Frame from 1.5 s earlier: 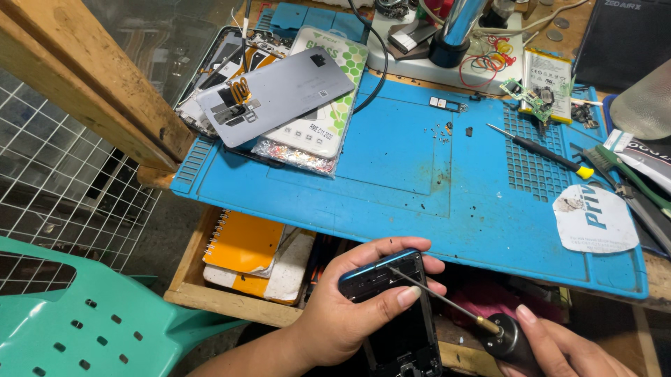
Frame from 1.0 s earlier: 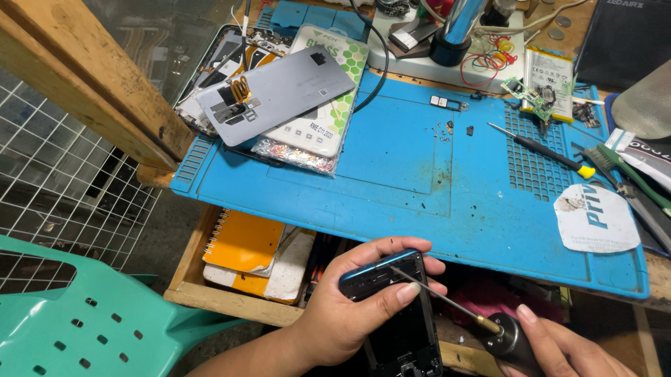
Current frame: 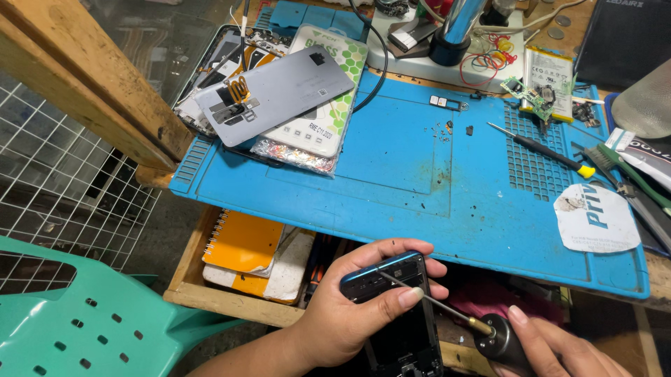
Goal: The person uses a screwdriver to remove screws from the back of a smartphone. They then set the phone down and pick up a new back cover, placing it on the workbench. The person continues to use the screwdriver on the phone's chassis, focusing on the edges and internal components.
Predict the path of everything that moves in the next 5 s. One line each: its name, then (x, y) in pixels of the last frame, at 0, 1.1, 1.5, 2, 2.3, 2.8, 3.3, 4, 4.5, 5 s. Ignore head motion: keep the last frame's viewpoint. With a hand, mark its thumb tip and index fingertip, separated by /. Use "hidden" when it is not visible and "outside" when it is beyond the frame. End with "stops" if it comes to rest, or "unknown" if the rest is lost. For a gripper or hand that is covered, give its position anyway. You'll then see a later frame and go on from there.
blue-edged black phone chassis: (399, 323) (396, 320) (399, 319) (381, 300) stops
grey electric screwdriver with long shaft: (495, 337) (480, 327) (474, 329) (457, 348) (456, 344) (458, 337) (455, 340) (450, 340) (450, 343) (452, 345)
left hand: (412, 294)/(427, 251) (404, 294)/(415, 246) (402, 292)/(409, 244) (394, 316)/(365, 226) (391, 306)/(370, 234) (387, 303)/(368, 235) (389, 307)/(370, 238) (390, 307)/(371, 239) (389, 308)/(368, 237) (393, 315)/(369, 240)
right hand: (502, 361)/(513, 314) (480, 351)/(498, 305) (475, 352)/(495, 309) (463, 352)/(479, 313) (463, 351)/(475, 315) (460, 349)/(476, 315) (460, 352)/(471, 316) (455, 355)/(467, 317) (461, 354)/(467, 320) (481, 352)/(469, 323)

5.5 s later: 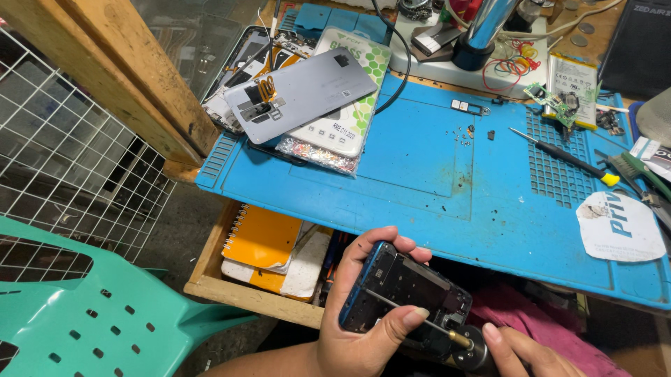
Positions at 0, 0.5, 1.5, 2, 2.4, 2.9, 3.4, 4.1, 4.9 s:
blue-edged black phone chassis: (405, 297) (405, 297) (404, 297) (403, 294) (403, 292) (405, 301) (406, 302) (406, 301) (432, 318)
grey electric screwdriver with long shaft: (470, 347) (471, 347) (469, 342) (468, 340) (464, 340) (462, 345) (457, 351) (469, 347) (509, 329)
left hand: (420, 311)/(393, 234) (418, 305)/(394, 236) (418, 307)/(395, 235) (418, 302)/(397, 239) (413, 300)/(393, 238) (422, 316)/(404, 246) (426, 323)/(403, 244) (425, 320)/(406, 242) (447, 340)/(431, 290)
right hand: (502, 356)/(491, 329) (501, 354)/(492, 328) (477, 359)/(490, 321) (473, 357)/(490, 319) (469, 355)/(484, 320) (482, 353)/(481, 324) (490, 353)/(474, 329) (488, 355)/(491, 324) (479, 368)/(486, 315)

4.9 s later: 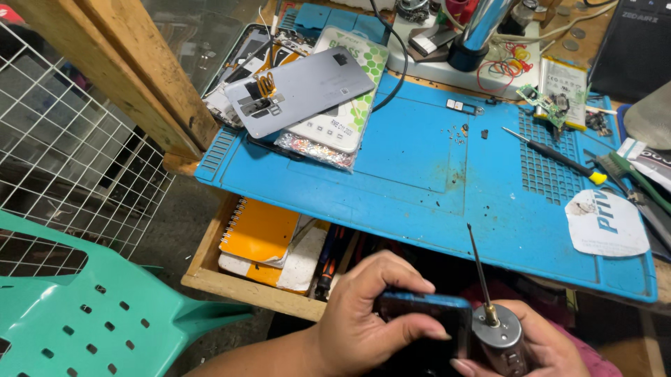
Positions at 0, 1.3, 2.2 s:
blue-edged black phone chassis: (424, 317) (442, 323) (446, 328)
grey electric screwdriver with long shaft: (497, 329) (533, 319) (525, 328)
left hand: (438, 336)/(423, 287) (387, 255)/(379, 264) (416, 293)/(424, 266)
right hand: (468, 367)/(475, 314) (487, 356)/(500, 313) (476, 364)/(490, 318)

